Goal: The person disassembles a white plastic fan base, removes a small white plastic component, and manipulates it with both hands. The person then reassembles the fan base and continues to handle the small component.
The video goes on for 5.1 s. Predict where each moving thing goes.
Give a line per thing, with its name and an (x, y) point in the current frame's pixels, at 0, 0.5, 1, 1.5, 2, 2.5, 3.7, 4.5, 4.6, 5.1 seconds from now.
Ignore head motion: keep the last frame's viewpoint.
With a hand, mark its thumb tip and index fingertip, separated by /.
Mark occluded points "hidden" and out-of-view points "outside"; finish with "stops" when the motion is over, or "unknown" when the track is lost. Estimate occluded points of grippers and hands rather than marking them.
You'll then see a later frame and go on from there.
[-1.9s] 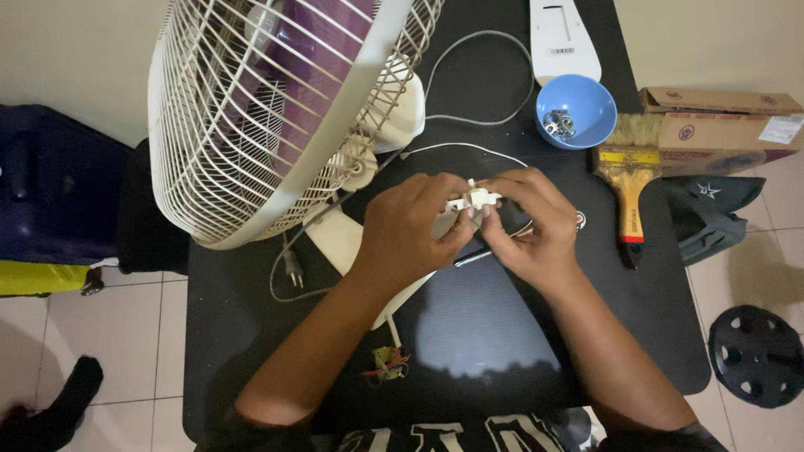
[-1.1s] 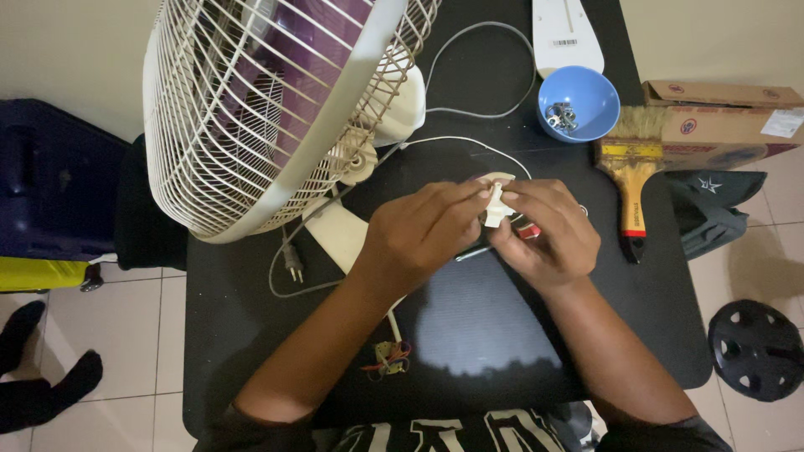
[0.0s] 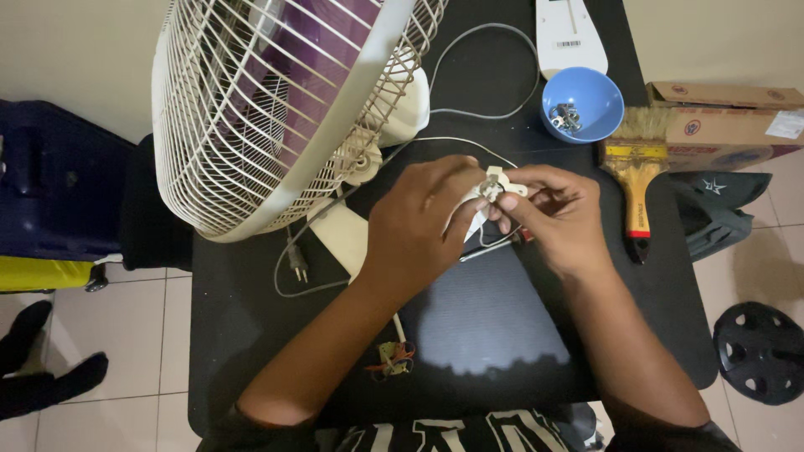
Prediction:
small white plastic housing with mounting tabs: (499, 186) (495, 183) (487, 181) (492, 179) (492, 178) (496, 175) (511, 167) (502, 174) (502, 176) (503, 186)
small white ratchet gear with pull cord: (489, 193) hidden hidden hidden hidden (483, 199) (458, 171) (493, 186) (493, 188) (494, 202)
left hand: (482, 200)/(482, 169) (491, 209)/(487, 182) (485, 209)/(481, 176) (472, 201)/(485, 173) (474, 207)/(486, 177) (478, 210)/(484, 182) (458, 182)/(455, 158) (481, 211)/(494, 191) (480, 209)/(493, 188) (489, 211)/(481, 178)
right hand: (502, 198)/(499, 178) (498, 196)/(494, 177) (497, 193)/(485, 178) (499, 191)/(486, 175) (497, 193)/(496, 174) (507, 186)/(506, 166) (530, 168)/(521, 164) (515, 187)/(514, 168) (514, 189)/(514, 171) (518, 202)/(518, 181)

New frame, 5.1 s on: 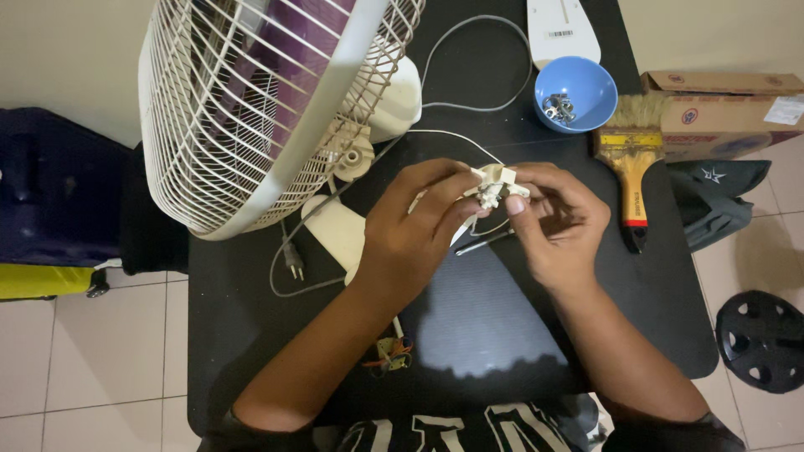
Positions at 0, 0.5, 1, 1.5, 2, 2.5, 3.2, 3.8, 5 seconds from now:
small white plastic housing with mounting tabs: (498, 181) (501, 173) (514, 173) (519, 171) (556, 214) (548, 204) (513, 188) (516, 186) (491, 176)
small white ratchet gear with pull cord: (489, 197) (497, 182) (511, 183) (515, 179) (530, 221) (527, 219) (515, 200) (506, 209) (510, 194)
left hand: (483, 207)/(474, 174) (475, 201)/(482, 174) (491, 210)/(488, 178) (481, 202)/(485, 181) (498, 221)/(500, 208) (504, 222)/(506, 204) (477, 213)/(491, 193) (478, 229)/(490, 201) (466, 195)/(469, 169)
right hand: (514, 197)/(513, 175) (499, 197)/(527, 156) (518, 199)/(539, 171) (531, 197)/(548, 176) (538, 215)/(558, 223) (527, 210)/(550, 212) (526, 206)/(531, 188) (499, 219)/(526, 191) (502, 201)/(514, 176)

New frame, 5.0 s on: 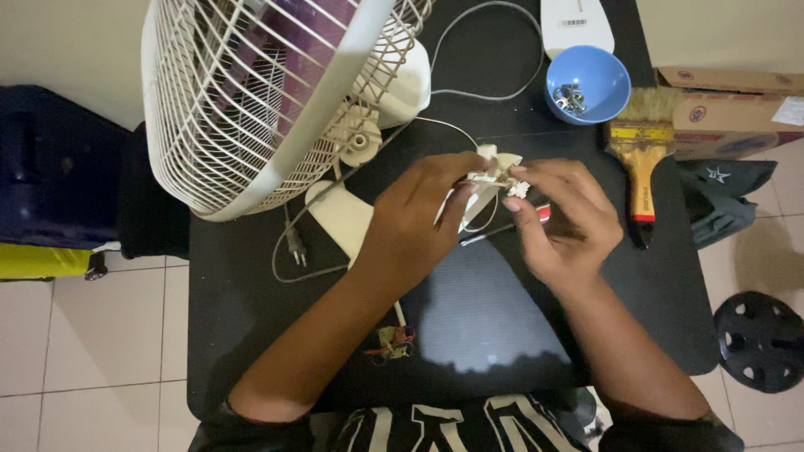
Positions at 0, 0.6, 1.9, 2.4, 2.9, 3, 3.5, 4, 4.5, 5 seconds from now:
small white plastic housing with mounting tabs: (499, 169) (483, 176) (479, 176) (479, 173) (478, 171) (478, 171) (465, 173) (404, 215) (330, 233) (321, 229)
small white ratchet gear with pull cord: (518, 188) (501, 185) (495, 186) (490, 182) (484, 180) (483, 181) (470, 178) hidden hidden hidden
left hand: (473, 189)/(477, 162) (465, 183)/(464, 150) (460, 176)/(461, 149) (460, 174)/(459, 148) (458, 172)/(457, 151) (455, 172)/(457, 150) (481, 191)/(471, 155) (418, 233)/(410, 193) (347, 242)/(325, 226) (332, 239)/(315, 216)
right hand: (508, 196)/(522, 170) (492, 199)/(498, 169) (489, 195)/(500, 167) (490, 191)/(495, 162) (484, 192)/(490, 163) (479, 192)/(489, 165) (474, 194)/(487, 182) (420, 235)/(421, 224) (357, 245)/(341, 229) (340, 238)/(326, 217)

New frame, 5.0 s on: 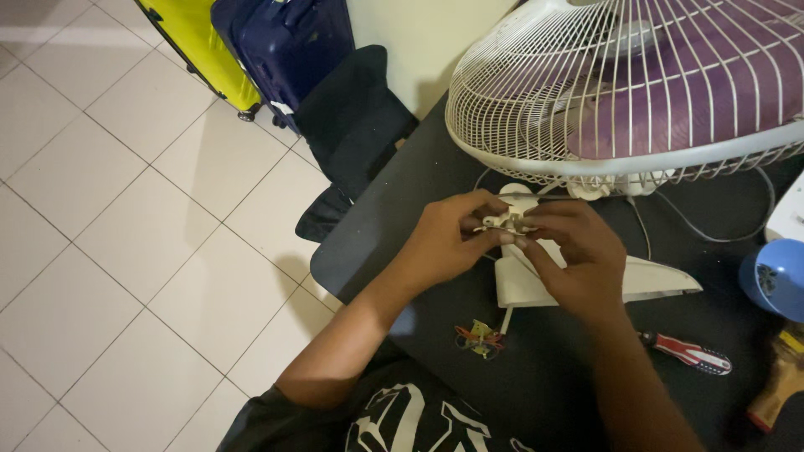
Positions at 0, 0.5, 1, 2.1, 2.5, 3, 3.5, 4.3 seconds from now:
small white plastic housing with mounting tabs: (509, 223) (511, 226) (531, 232) (683, 274) (667, 261) (677, 266) (699, 281) (670, 289)
small white ratchet gear with pull cord: hidden hidden hidden (676, 280) (662, 268) (673, 272) (691, 285) (663, 294)
left hand: (509, 236)/(506, 210) (509, 236)/(505, 217) (527, 240)/(523, 222) (669, 277)/(692, 259) (650, 267)/(662, 253) (669, 276)/(689, 251) (682, 275)/(685, 264) (660, 283)/(658, 273)
right hand: (519, 241)/(527, 219) (520, 244)/(523, 215) (541, 248)/(543, 224) (678, 291)/(706, 271) (674, 283)/(700, 258) (679, 284)/(690, 263) (690, 297)/(719, 278) (646, 306)/(686, 290)

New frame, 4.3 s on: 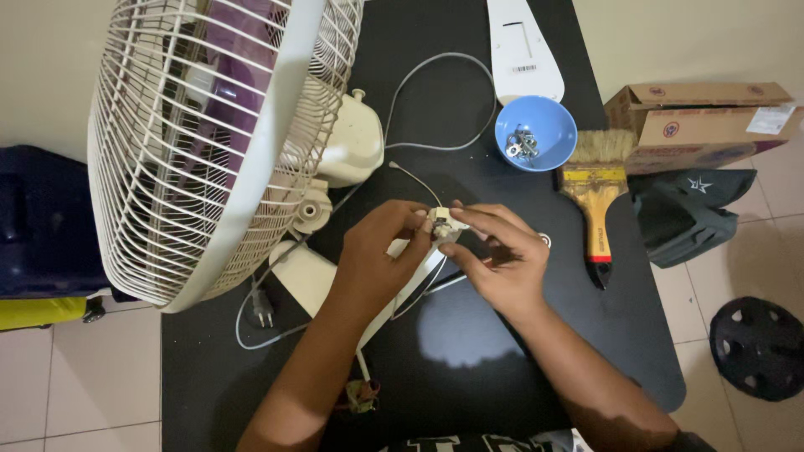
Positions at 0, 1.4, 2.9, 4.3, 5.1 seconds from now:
small white plastic housing with mounting tabs: (443, 222) (471, 215) (478, 212) (469, 220) (460, 212)
small white ratchet gear with pull cord: (442, 231) (467, 220) (473, 222) hidden hidden
left hand: (429, 227)/(424, 219) (449, 232)/(450, 199) (456, 239)/(456, 222) (449, 231)/(449, 205) (452, 226)/(440, 197)
right hand: (445, 247)/(454, 214) (478, 225)/(473, 192) (482, 224)/(481, 198) (469, 233)/(473, 206) (464, 229)/(465, 201)

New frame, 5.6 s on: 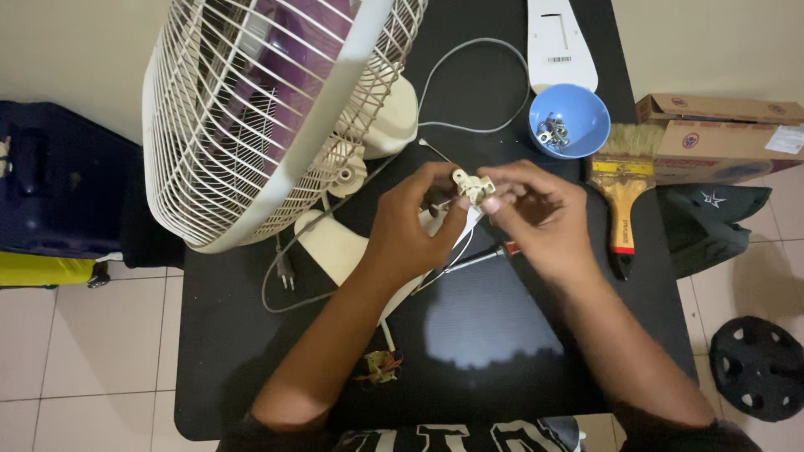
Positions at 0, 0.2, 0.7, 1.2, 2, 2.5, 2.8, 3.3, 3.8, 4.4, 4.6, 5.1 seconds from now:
small white plastic housing with mounting tabs: (472, 186) (463, 182) (463, 185) (463, 186) (463, 184) (461, 186) (462, 186) (463, 188) (474, 184) (445, 184) (425, 188) (395, 191)
small white ratchet gear with pull cord: (474, 192) (466, 188) (466, 190) (464, 191) (465, 189) (464, 192) (465, 192) (466, 193) (474, 190) (447, 190) (428, 194) (398, 197)
left hand: (468, 199)/(460, 174) (459, 196)/(449, 172) (457, 198)/(449, 174) (456, 198)/(447, 173) (455, 198)/(448, 174) (454, 197)/(450, 174) (456, 199)/(452, 176) (456, 198)/(451, 176) (465, 198)/(459, 170) (443, 201)/(431, 172) (423, 210)/(411, 178) (396, 209)/(384, 181)
right hand: (486, 202)/(481, 173) (547, 136)/(543, 130) (561, 118)/(576, 107) (553, 114)/(569, 109) (504, 187)/(503, 181) (556, 139)/(565, 126) (561, 136)/(569, 121) (569, 137)/(570, 129) (483, 192)/(479, 168) (459, 194)/(450, 173) (433, 196)/(426, 175) (402, 200)/(395, 183)

